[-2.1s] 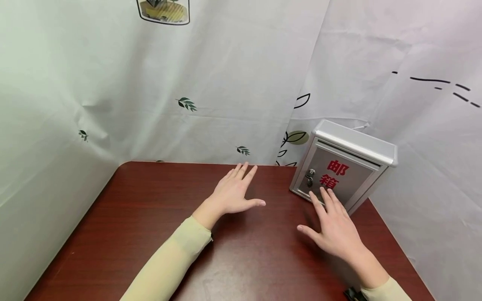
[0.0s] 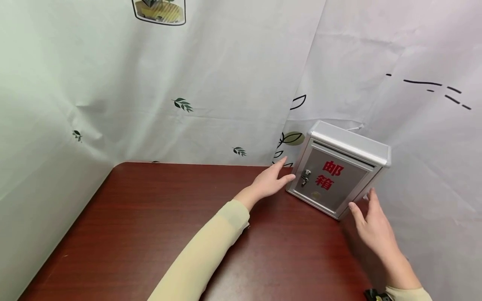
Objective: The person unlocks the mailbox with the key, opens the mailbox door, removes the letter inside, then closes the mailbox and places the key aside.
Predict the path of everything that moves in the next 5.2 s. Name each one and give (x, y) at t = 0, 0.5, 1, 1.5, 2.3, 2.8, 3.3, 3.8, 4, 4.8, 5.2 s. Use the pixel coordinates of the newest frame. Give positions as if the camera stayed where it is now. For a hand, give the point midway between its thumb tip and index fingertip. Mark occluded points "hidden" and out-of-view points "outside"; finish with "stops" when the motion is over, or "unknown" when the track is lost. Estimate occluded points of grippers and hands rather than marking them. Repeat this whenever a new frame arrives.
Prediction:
silver metal mailbox: (338, 170) (338, 170) (339, 170) (338, 170) (336, 171) (324, 170) (309, 167) (291, 164) (281, 163) (254, 164) (248, 165)
left hand: (289, 167) (290, 164) (295, 164) (298, 161) (295, 162) (283, 164) (268, 164) (249, 165) (240, 166) (214, 170) (207, 172)
right hand: (364, 196) (363, 196) (362, 197) (362, 197) (360, 196) (351, 195) (333, 187) (315, 181) (306, 180) (281, 178) (275, 178)

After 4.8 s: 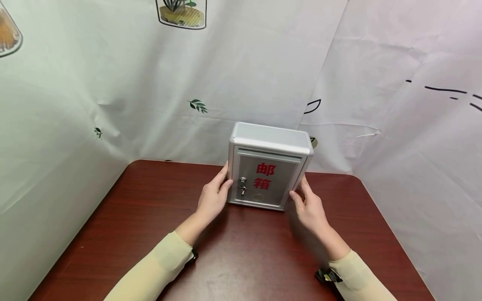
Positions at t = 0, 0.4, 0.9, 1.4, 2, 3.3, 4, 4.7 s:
silver metal mailbox: (267, 166) (261, 168) (256, 168) stops
left hand: (226, 171) (219, 173) (215, 174) stops
right hand: (294, 182) (287, 182) (282, 182) (280, 182) (281, 180) (261, 186) (233, 191) (226, 189)

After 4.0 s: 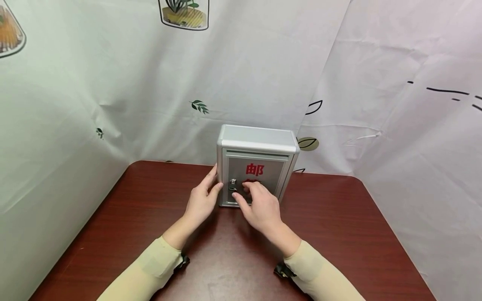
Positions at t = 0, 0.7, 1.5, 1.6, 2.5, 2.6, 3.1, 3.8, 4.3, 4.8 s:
bunch of black-headed keys: (233, 189) (233, 189) (235, 188) (235, 188) (236, 187) (236, 187) (235, 187) (229, 195) stops
right hand: (235, 192) (228, 190) (227, 189) (227, 189) (226, 188) (226, 188) (226, 188) (223, 189) stops

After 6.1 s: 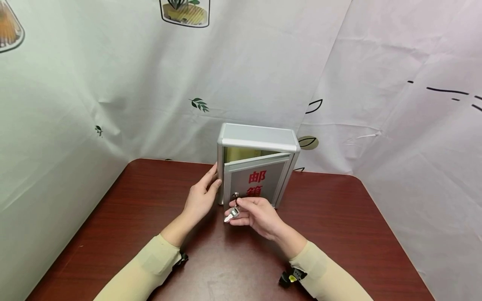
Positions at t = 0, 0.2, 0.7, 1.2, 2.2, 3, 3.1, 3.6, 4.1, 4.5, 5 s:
bunch of black-headed keys: (234, 212) (236, 214) (243, 222) (250, 227) (270, 238) (285, 241) (287, 241) (294, 242) (297, 242) stops
left hand: (215, 171) (216, 172) (215, 172) (215, 172) (216, 172) (216, 172) (216, 172) (215, 172) (215, 172) (211, 169) (207, 164)
right hand: (228, 206) (230, 210) (236, 217) (242, 223) (264, 234) (279, 239) (281, 239) (290, 241) (294, 242) stops

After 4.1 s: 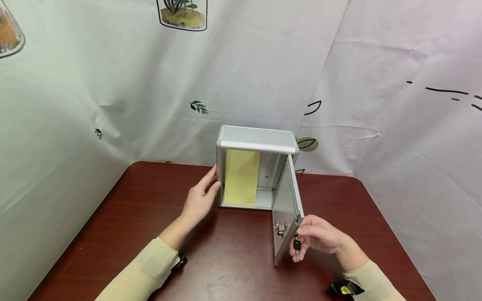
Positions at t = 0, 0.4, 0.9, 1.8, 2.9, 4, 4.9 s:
yellow paper envelope: (242, 177) (242, 177) (242, 177) (242, 177) (242, 177) (245, 173) (254, 177)
left hand: (215, 174) (210, 171) (206, 166) (229, 182) (238, 175) stops

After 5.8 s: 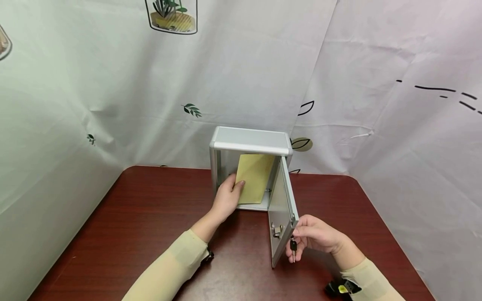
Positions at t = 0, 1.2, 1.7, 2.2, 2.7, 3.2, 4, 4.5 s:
yellow paper envelope: (254, 178) (227, 190) (210, 189) (197, 186) (189, 186) (178, 182) (168, 186) (166, 191)
left hand: (239, 184) (215, 196) (196, 196) (185, 191) (177, 190) (166, 185) (156, 188) (154, 191)

